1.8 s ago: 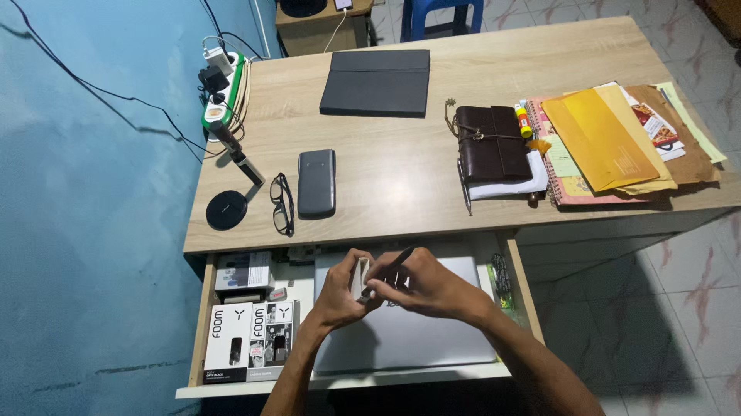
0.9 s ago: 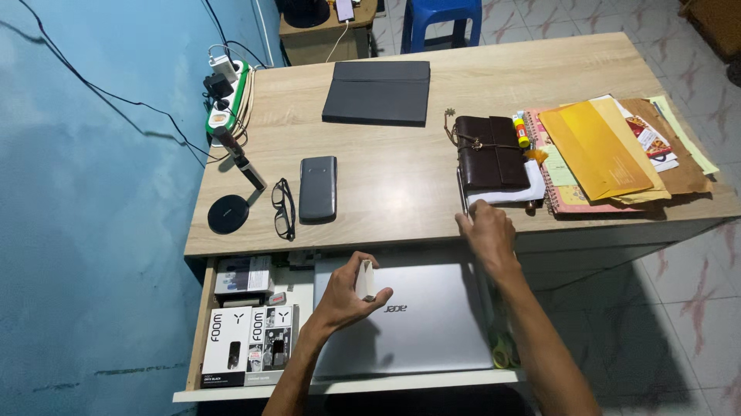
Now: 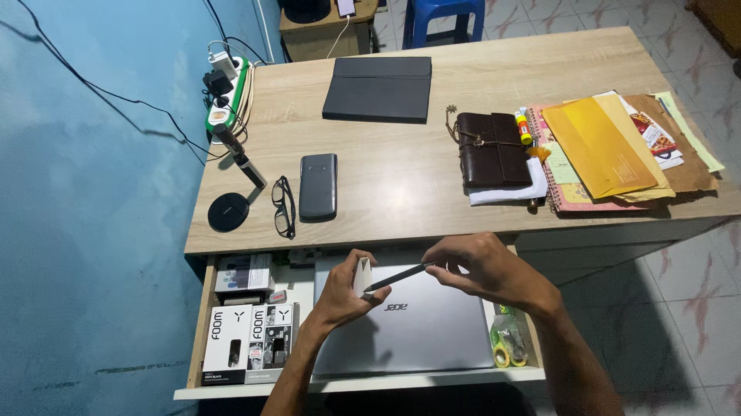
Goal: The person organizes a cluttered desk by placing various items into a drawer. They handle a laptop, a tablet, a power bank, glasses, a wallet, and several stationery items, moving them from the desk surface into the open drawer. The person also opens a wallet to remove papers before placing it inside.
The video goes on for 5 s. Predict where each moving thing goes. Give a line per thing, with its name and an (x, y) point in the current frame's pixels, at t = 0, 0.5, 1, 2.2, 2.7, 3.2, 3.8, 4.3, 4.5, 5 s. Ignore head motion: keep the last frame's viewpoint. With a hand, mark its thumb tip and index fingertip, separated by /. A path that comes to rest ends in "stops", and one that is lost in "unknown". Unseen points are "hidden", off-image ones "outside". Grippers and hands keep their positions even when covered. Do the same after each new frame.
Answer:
slim white stylus box: (362, 278) (366, 280) (368, 281) (385, 280) stops
left hand: (390, 293)/(375, 267) (393, 296)/(377, 270) (394, 297)/(381, 269) (404, 310)/(385, 244) (405, 296)/(396, 255) (409, 293)/(399, 255) (411, 300)/(402, 252) (414, 300)/(405, 252) (414, 301)/(404, 252) (408, 291)/(398, 247)
right hand: (433, 273)/(429, 263) (425, 272)/(419, 259) (406, 285)/(398, 279) (400, 269)/(409, 283) (406, 268)/(409, 278) (404, 273)/(403, 271) (407, 271)/(409, 268) (411, 276)/(412, 269) (412, 275)/(413, 269) (410, 279)/(404, 265)

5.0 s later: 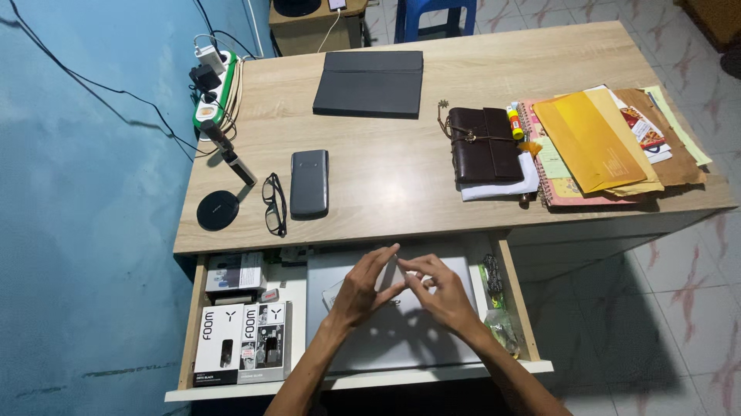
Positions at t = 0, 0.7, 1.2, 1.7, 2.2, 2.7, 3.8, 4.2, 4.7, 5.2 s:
slim white stylus box: (387, 277) (362, 278) (342, 298) (315, 327) (311, 327) (308, 330) (304, 321) stops
wide white-fronted desk drawer: (359, 379) (359, 379) (359, 379) (359, 379) (359, 379) (359, 379) (359, 379) (368, 375) (363, 374) (367, 365)
left hand: (405, 289)/(395, 246) (350, 255)/(358, 234) (276, 259)/(282, 246) (298, 293)/(294, 276) (307, 301)/(300, 276) (322, 304)/(312, 270) (352, 316)/(341, 279) (382, 390)/(364, 366) (377, 388)/(344, 376) (377, 377)/(347, 367)
right hand: (407, 277)/(400, 263) (392, 277)/(387, 251) (342, 314)/(349, 313) (303, 331)/(313, 341) (305, 333)/(321, 339) (425, 313)/(421, 305) (424, 376)/(410, 326) (396, 392)/(395, 366) (391, 385)/(389, 369) (389, 377)/(388, 363)

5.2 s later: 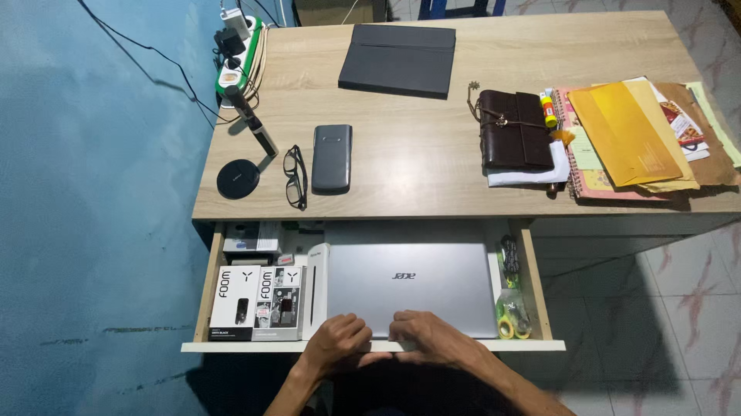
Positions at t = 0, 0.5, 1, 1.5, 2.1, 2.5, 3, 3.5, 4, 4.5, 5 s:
tablet in black folio case: (398, 60) (398, 60) (398, 60) (399, 73) (377, 118) (415, 168) (427, 236) (422, 304) (430, 301) (423, 294) (423, 294)
left hand: (385, 357)/(355, 345) (377, 275)/(362, 277) (370, 101)/(350, 95) (357, 79)/(346, 90) (324, 159)/(293, 114) (365, 201)/(349, 171) (376, 239)/(366, 207) (376, 303)/(352, 259) (371, 301)/(358, 276) (352, 178)/(329, 154) (358, 172)/(340, 146)
right hand: (397, 358)/(396, 345) (410, 257)/(403, 241) (444, 103)/(460, 103) (447, 96)/(447, 111) (438, 153)/(449, 126) (490, 200)/(488, 158) (496, 213)/(506, 178) (471, 264)/(466, 240) (476, 268)/(475, 243) (400, 232)/(398, 218) (393, 185)/(397, 174)

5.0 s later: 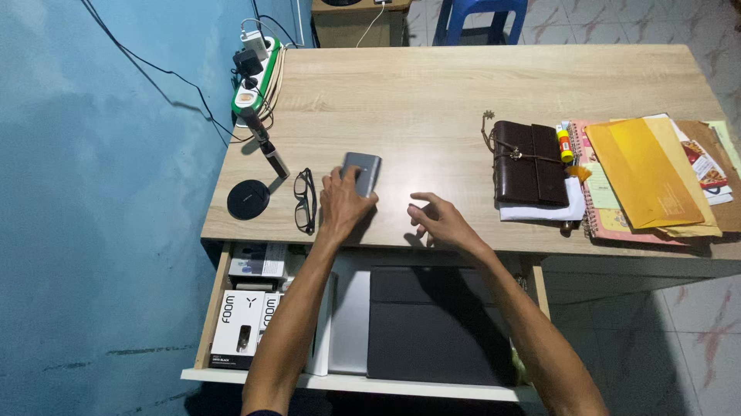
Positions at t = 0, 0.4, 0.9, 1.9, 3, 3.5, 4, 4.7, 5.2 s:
dark gray power bank: (358, 180) (395, 231) (356, 304) (346, 337) stops
black-framed glasses: (304, 201) (304, 201) (304, 201) (304, 201) (338, 216) (294, 288) (261, 288) (248, 274) (254, 266)
left hand: (374, 195)/(355, 169) (411, 258)/(391, 226) (334, 290)/(336, 276) (332, 261)/(332, 253) (338, 234)/(338, 228) (264, 285)/(266, 271) (216, 304)/(212, 287) (230, 272)/(224, 252) (264, 209)/(229, 178)
right hand: (410, 211)/(413, 199) (403, 219)/(405, 201) (365, 284)/(367, 263) (367, 255)/(363, 245) (343, 223)/(339, 225) (291, 294)/(295, 283) (271, 290)/(275, 276) (270, 274)/(266, 264) (309, 272)/(296, 260)

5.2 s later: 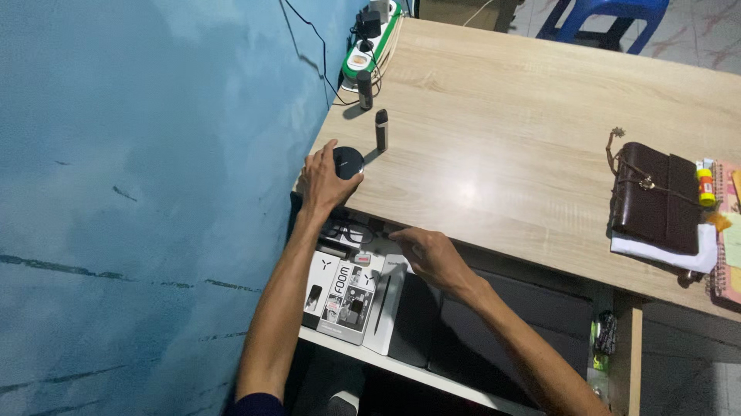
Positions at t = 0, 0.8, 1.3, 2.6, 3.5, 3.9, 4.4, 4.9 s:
round black wireless charger: (344, 164) (318, 299) (328, 297) (328, 297) hidden hidden hidden hidden
wide white-fronted desk drawer: (440, 382) (440, 382) (439, 379) (459, 312) (457, 271) stops
left hand: (361, 179)/(334, 142) (343, 318)/(333, 274) (457, 387)/(440, 357) (462, 325)/(464, 281) (452, 381)/(443, 333) (422, 409)/(406, 374) (454, 236)/(449, 214) (488, 214)/(496, 199)
right hand: (401, 253)/(391, 238) (408, 325)/(398, 309) (492, 393)/(495, 377) (495, 335)/(507, 293) (582, 384)/(603, 352) outside outside (725, 244)/(737, 252)

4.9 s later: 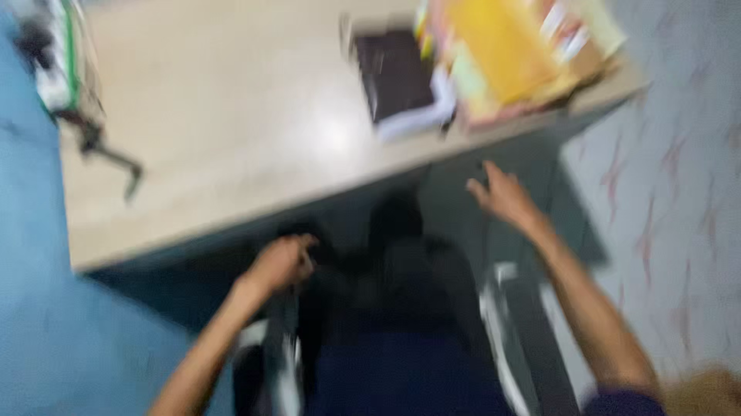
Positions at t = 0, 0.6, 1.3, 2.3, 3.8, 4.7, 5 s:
small white-fronted desk drawer: (538, 141) (557, 249) (627, 353) (632, 347) stops
brown leather wallet with cord: (394, 73) (394, 73) (394, 73) (413, 188) (359, 178) (343, 165) (324, 153)
folded white paper: (418, 119) (418, 119) (418, 119) (418, 119) (418, 119) (402, 212) (402, 212)
left hand: (304, 258)/(307, 238) (457, 286)/(472, 264) (505, 382)/(519, 364) (477, 325)/(492, 319) (344, 175)/(342, 164) (322, 166)/(311, 151) (305, 166)/(300, 154)
right hand: (492, 188)/(509, 184) (523, 254)/(513, 248) (542, 286)/(547, 258) (422, 210)/(440, 182) (452, 193)/(445, 173) (394, 230)/(400, 189) (399, 194)/(400, 187)

